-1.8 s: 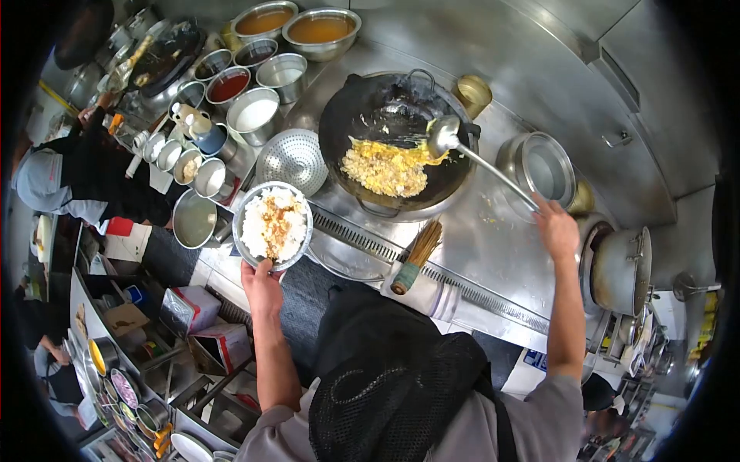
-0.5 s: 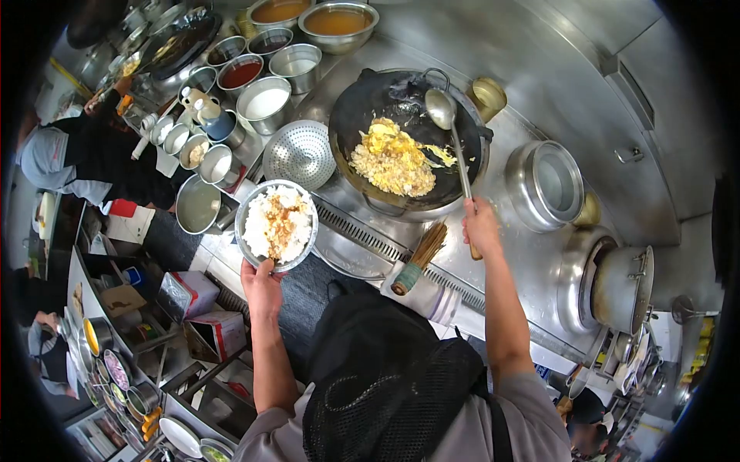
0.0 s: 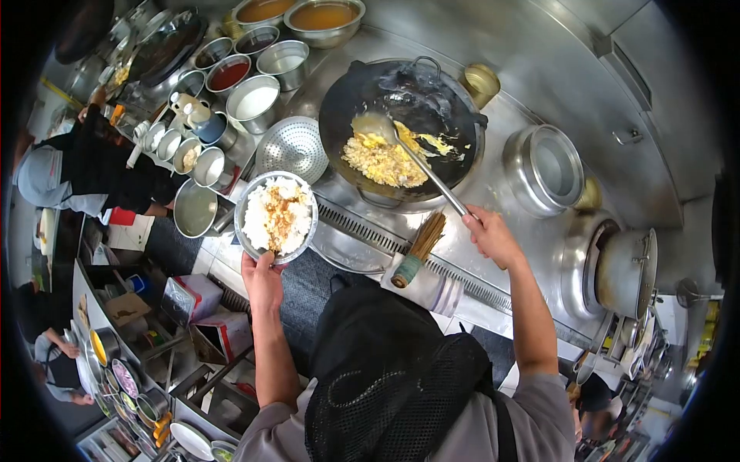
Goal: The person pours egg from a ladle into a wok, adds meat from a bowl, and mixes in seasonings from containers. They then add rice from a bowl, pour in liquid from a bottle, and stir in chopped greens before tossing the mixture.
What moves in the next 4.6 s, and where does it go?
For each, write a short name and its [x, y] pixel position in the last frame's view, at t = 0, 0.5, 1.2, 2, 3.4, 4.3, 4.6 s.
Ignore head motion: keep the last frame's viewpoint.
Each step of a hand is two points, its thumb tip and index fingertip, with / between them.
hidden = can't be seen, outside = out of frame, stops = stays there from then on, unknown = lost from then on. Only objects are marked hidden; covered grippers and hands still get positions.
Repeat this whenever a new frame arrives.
long metal ladle with wooden handle: [416, 159] [454, 141] [497, 170] [448, 137] [447, 149] [421, 136] [418, 138]
small steel rice bowl: [276, 217] [279, 215] [290, 206] [276, 186] [275, 149] [302, 113] [309, 112]
left hand: [270, 249]/[261, 234] [272, 248]/[264, 231] [280, 237]/[273, 223] [259, 215]/[256, 196] [255, 178]/[254, 159] [280, 140]/[279, 125] [288, 136]/[286, 121]
right hand: [466, 216]/[463, 210] [471, 196]/[471, 193] [559, 216]/[556, 192] [459, 190]/[465, 187] [494, 203]/[496, 185] [449, 180]/[442, 181] [453, 190]/[451, 183]

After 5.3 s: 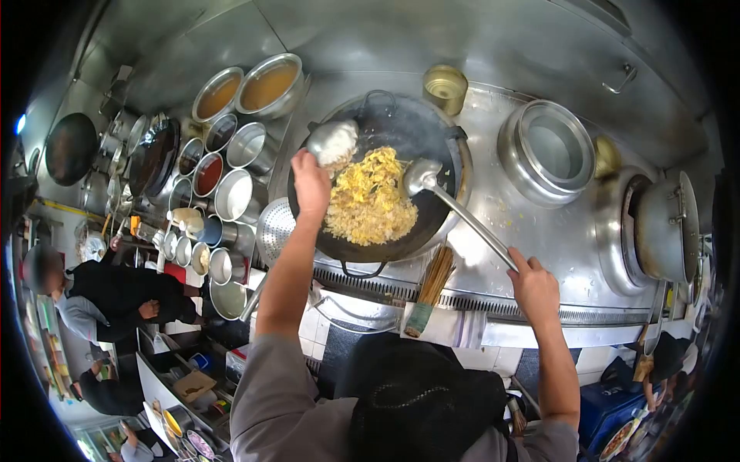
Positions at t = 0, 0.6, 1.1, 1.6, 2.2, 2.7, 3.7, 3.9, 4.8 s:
long metal ladle with wooden handle: [460, 210] [461, 194] [412, 214] hidden hidden [395, 202] [366, 196] [369, 191] [363, 218]
small steel rice bowl: [331, 143] [371, 144] [264, 241] [235, 426] outside hidden hidden hidden hidden
black wok: [372, 181] [372, 181] [372, 181] [372, 181] [372, 181] [372, 181] [372, 181] [361, 154] [372, 148]
white cloth: [296, 293] [296, 293] [296, 293] [296, 293] [296, 293] [296, 293] [331, 259] [351, 250] [352, 237]
left hand: [318, 166]/[316, 156] [343, 173]/[343, 167] [263, 269]/[252, 262] [252, 434]/[249, 435] outside [263, 427]/[264, 426] [316, 247]/[339, 241] [342, 238]/[362, 236] [361, 232]/[361, 226]
right hand: [513, 270]/[514, 248] [518, 268]/[518, 241] [465, 273]/[462, 242] [438, 200]/[434, 184] [371, 279]/[377, 268] [402, 219]/[403, 204] [415, 256]/[417, 226] [409, 268]/[408, 230] [408, 286]/[408, 255]

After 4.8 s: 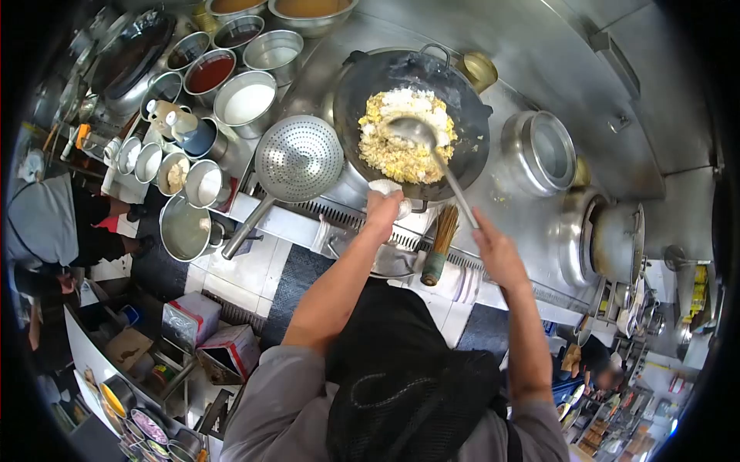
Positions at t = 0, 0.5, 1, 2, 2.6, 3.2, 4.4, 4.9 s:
long metal ladle with wooden handle: [443, 169] [461, 165] [446, 156] [446, 158] [460, 225] [461, 266] [475, 155] [448, 169]
black wok: [410, 125] [412, 124] [412, 122] [412, 121] [410, 153] [399, 180] [414, 123] [412, 123]
white cloth: [390, 195] [388, 195] [389, 194] [390, 194] [395, 228] [373, 275] [391, 197] [392, 196]
left hand: [401, 192]/[398, 187] [399, 192]/[397, 187] [396, 191]/[389, 185] [404, 188]/[399, 182] [403, 223]/[404, 219] [387, 259]/[384, 240] [403, 191]/[398, 186] [402, 192]/[398, 185]
right hand: [478, 231]/[478, 205] [476, 233]/[483, 209] [466, 218]/[470, 189] [474, 217]/[476, 194] [508, 286]/[506, 260] [517, 308]/[509, 281] [477, 229]/[482, 207] [456, 216]/[463, 198]

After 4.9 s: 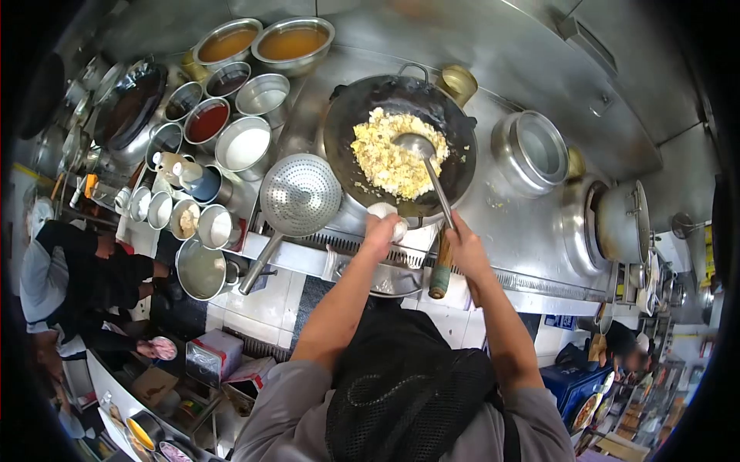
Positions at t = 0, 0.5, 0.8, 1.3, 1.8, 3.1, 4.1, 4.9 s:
long metal ladle with wooden handle: [436, 185] [439, 158] [430, 169] [421, 188] [453, 203] [425, 170] [440, 234] [446, 239]
black wok: [400, 147] [399, 146] [399, 145] [399, 146] [399, 147] [399, 146] [406, 197] [408, 181]
white cloth: [388, 218] [387, 218] [387, 218] [387, 217] [388, 217] [387, 217] [387, 277] [385, 262]
left hand: [398, 213]/[393, 207] [397, 215]/[393, 206] [398, 215]/[389, 209] [396, 214]/[393, 208] [396, 212]/[389, 207] [399, 210]/[394, 205] [397, 272]/[395, 266] [394, 256]/[393, 249]
right hand: [450, 228]/[455, 210] [450, 211]/[456, 194] [446, 213]/[451, 199] [467, 238]/[463, 212] [498, 247]/[494, 224] [458, 211]/[454, 197] [486, 285]/[483, 263] [494, 288]/[489, 266]

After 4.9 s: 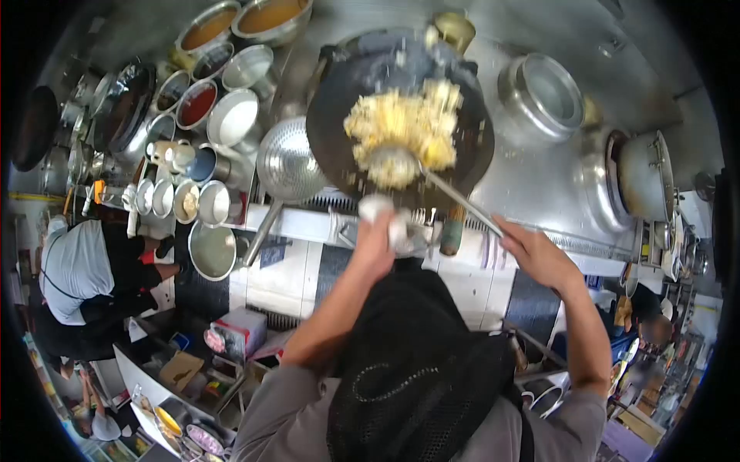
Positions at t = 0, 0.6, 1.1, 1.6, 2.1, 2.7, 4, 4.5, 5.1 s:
long metal ladle with wooden handle: [445, 188] [451, 163] [495, 52] [369, 36] [438, 72] [434, 59] [469, 121] [515, 87] [438, 84]
black wok: [400, 129] [396, 124] [397, 93] [390, 94] [393, 93] [394, 92] [393, 132] [400, 139] [389, 95]
white cloth: [384, 218] [383, 213] [386, 176] [392, 178] [390, 179] [387, 178] [393, 232] [390, 245] [390, 180]
left hand: [392, 211]/[392, 204] [391, 204]/[389, 197] [397, 166]/[391, 160] [402, 171]/[392, 167] [401, 172]/[395, 168] [398, 176]/[398, 171] [402, 225]/[401, 216] [399, 229]/[397, 218] [401, 170]/[396, 160]
right hand: [504, 242]/[498, 217] [484, 209]/[472, 198] outside/[534, 9] [359, 1]/[375, 25] [477, 32]/[480, 54] [484, 5]/[481, 26] [469, 79]/[478, 109] [569, 32]/[564, 67] [438, 49]/[448, 76]

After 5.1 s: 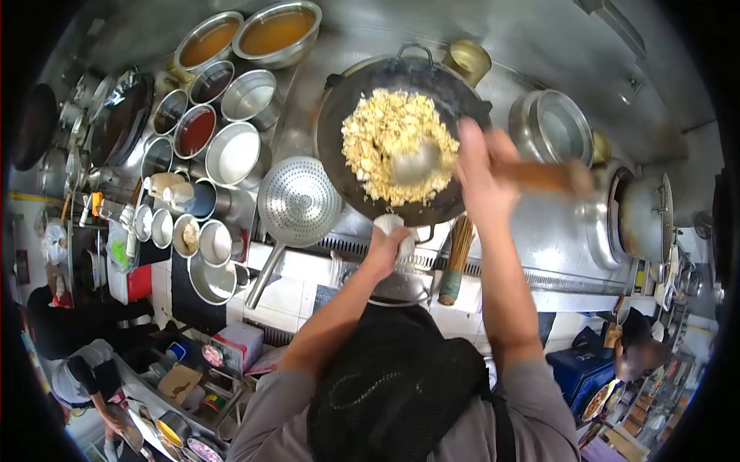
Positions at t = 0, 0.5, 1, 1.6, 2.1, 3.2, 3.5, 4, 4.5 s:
long metal ladle with wooden handle: [460, 170] [450, 141] [456, 106] [418, 159] [451, 139] [426, 89] [442, 161] [477, 241] [522, 212]
black wok: [400, 142] [403, 141] [403, 139] [403, 139] [404, 140] [400, 138] [400, 153] [404, 195] [403, 192]
white cloth: [395, 233] [393, 232] [394, 230] [394, 230] [395, 232] [393, 229] [385, 238] [400, 273] [389, 300]
left hand: [407, 224]/[403, 213] [404, 227]/[400, 217] [404, 225]/[401, 214] [405, 226]/[398, 217] [402, 229]/[400, 218] [406, 219]/[403, 216] [398, 233]/[396, 223] [409, 262]/[412, 259] [399, 290]/[396, 273]
right hand: [466, 128]/[472, 160] [511, 111]/[504, 134] [473, 5]/[485, 33] [406, 142]/[421, 170] [502, 110]/[499, 136] [468, 32]/[470, 64] [438, 81]/[462, 112] [506, 198]/[498, 224] [557, 163]/[548, 194]

